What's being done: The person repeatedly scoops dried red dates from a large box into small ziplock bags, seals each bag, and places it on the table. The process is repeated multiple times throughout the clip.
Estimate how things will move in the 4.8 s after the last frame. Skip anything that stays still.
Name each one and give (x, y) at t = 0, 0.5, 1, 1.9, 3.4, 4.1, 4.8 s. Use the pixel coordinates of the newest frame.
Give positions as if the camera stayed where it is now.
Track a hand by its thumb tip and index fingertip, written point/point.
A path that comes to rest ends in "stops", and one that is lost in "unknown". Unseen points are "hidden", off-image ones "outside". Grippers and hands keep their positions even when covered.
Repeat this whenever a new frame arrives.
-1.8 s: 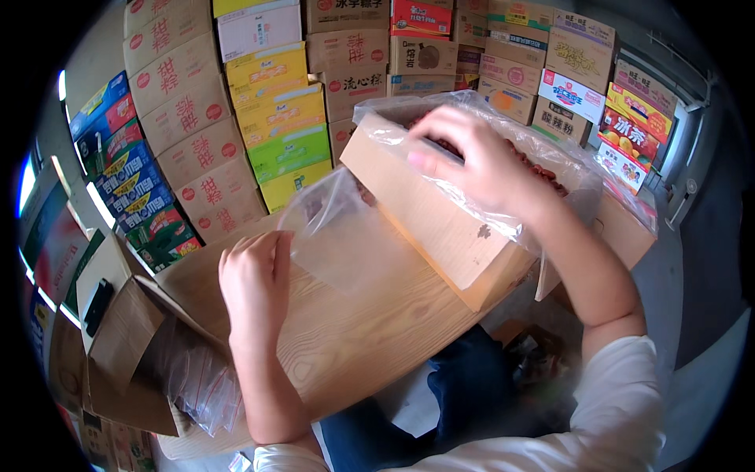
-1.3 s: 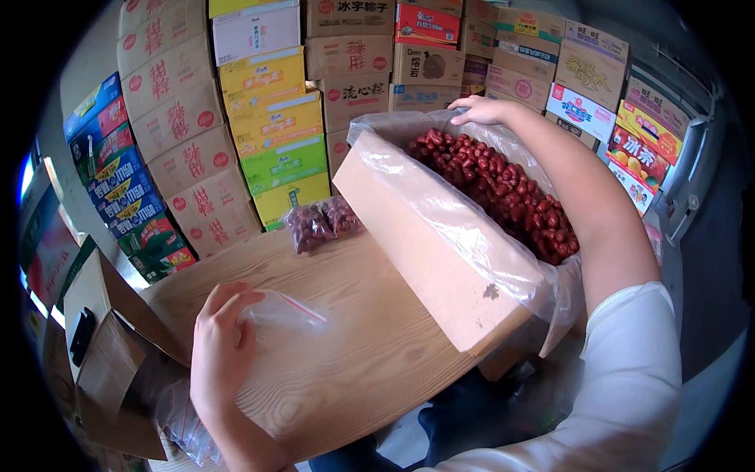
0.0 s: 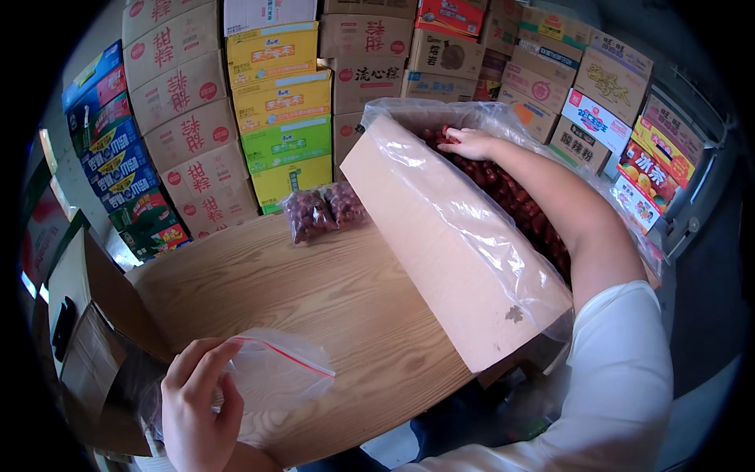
clear ziplock bag with red seal: (277, 371) (278, 372) (281, 363) (291, 388) (314, 379) (314, 378) (307, 374)
left hand: (216, 382)/(231, 350) (220, 384)/(237, 350) (220, 374)/(241, 343) (223, 389)/(244, 358) (259, 378)/(282, 353) (258, 378)/(280, 350) (252, 375)/(271, 347)
right hand: (439, 147)/(450, 139) (463, 179)/(472, 176) (473, 135)/(477, 127) (485, 179)/(499, 176) (504, 231)/(484, 188) (489, 215)/(467, 170) (474, 204)/(458, 176)

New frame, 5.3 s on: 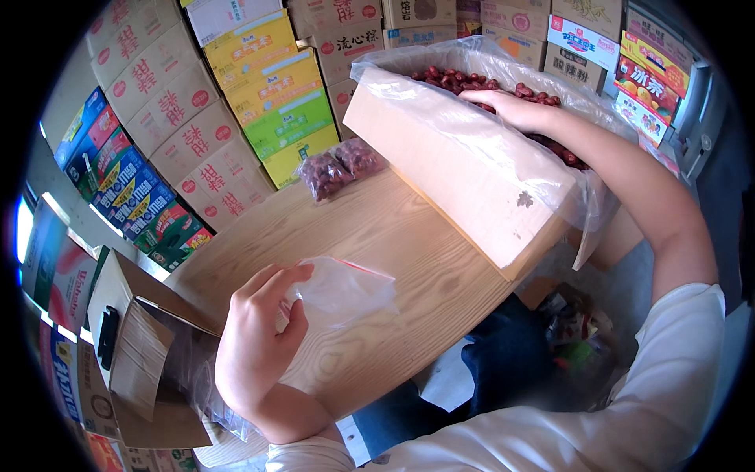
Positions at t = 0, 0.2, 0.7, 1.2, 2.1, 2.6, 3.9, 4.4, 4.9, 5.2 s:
clear ziplock bag with red seal: (342, 293) (342, 292) (342, 282) (319, 254) (302, 262) (298, 270) (339, 268) stops
handful of dried red dates: hidden hidden (490, 86) (497, 36) (286, 220) (283, 232) (340, 285) stops
left hand: (291, 306)/(305, 272) (294, 306)/(306, 273) (293, 297)/(308, 258) (283, 277)/(290, 236) (290, 244)/(280, 218) (288, 243)/(279, 225) (316, 289)/(319, 237) stops
right hand: (476, 123)/(453, 105) (474, 117)/(457, 105) (481, 105)/(476, 86) (482, 28)/(479, 20) (266, 215)/(274, 202) (253, 218)/(256, 217) (529, 103)/(529, 95) (521, 111)/(529, 96) (560, 143)/(551, 125) (571, 170)/(526, 110)

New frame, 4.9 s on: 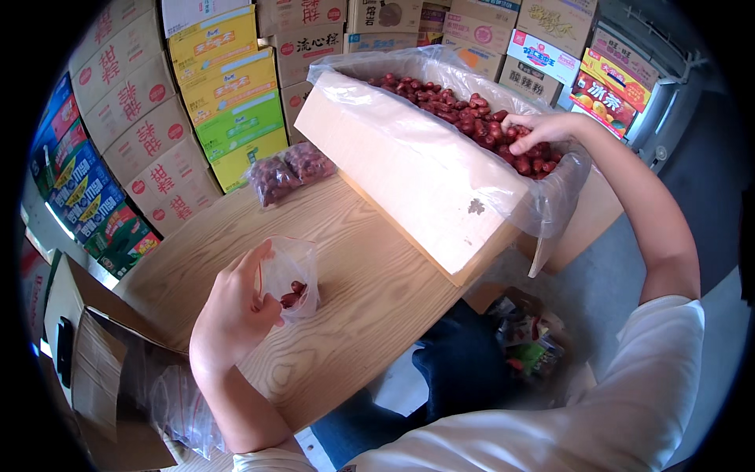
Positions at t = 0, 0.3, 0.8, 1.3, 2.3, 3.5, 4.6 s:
clear ziplock bag with red seal: (290, 278) (291, 278) (289, 281) (288, 281) (294, 289) (260, 265) (246, 275)
handful of dried red dates: (291, 295) (291, 294) (290, 293) (290, 295) (292, 296) (261, 293) hidden
handful of dried red dates: hidden hidden (480, 136) (475, 133) (472, 127) (255, 165) (228, 233)
left hand: (265, 302)/(268, 249) (266, 300)/(268, 249) (261, 298)/(266, 248) (267, 297)/(270, 257) (277, 292)/(276, 253) (247, 258)/(238, 230) (228, 244)/(221, 227)
right hand: (511, 154)/(503, 136) (521, 179)/(479, 121) (482, 168)/(457, 126) (479, 164)/(451, 127) (476, 155)/(453, 116) (233, 180)/(236, 152) (207, 219)/(219, 203)

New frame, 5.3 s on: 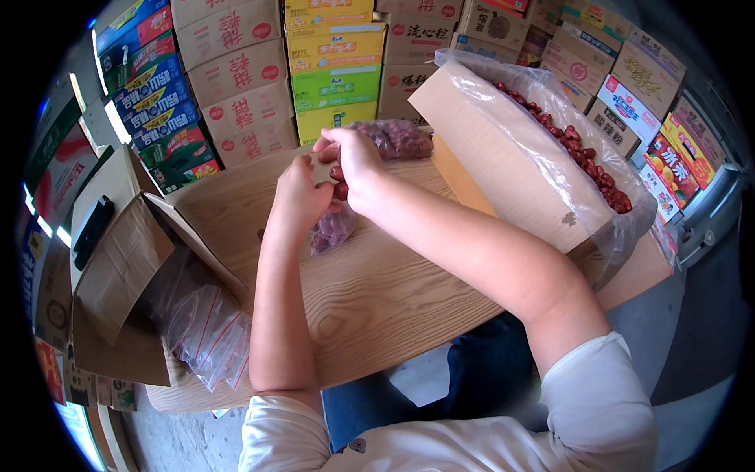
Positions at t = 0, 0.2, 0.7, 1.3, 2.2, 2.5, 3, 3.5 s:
clear ziplock bag with red seal: (332, 215) (329, 219) (329, 218) (268, 230) (350, 216) (391, 240) stops
handful of dried red dates: (337, 179) (335, 181) (330, 216) (266, 247) (349, 230) (387, 253) (389, 256) (394, 254)
left hand: (322, 181)/(309, 159) (322, 182)/(311, 160) (320, 181)/(313, 159) (238, 218)/(251, 172) (333, 206)/(342, 163) (359, 227)/(379, 189) (360, 229)/(376, 198) (357, 235)/(382, 201)
right hand: (327, 132)/(318, 146) (322, 128)/(309, 148) (335, 116)/(320, 129) (285, 237)/(285, 227) (419, 159)/(405, 133) (617, 135)/(606, 109) (538, 127)/(535, 121) (519, 129)/(515, 132)

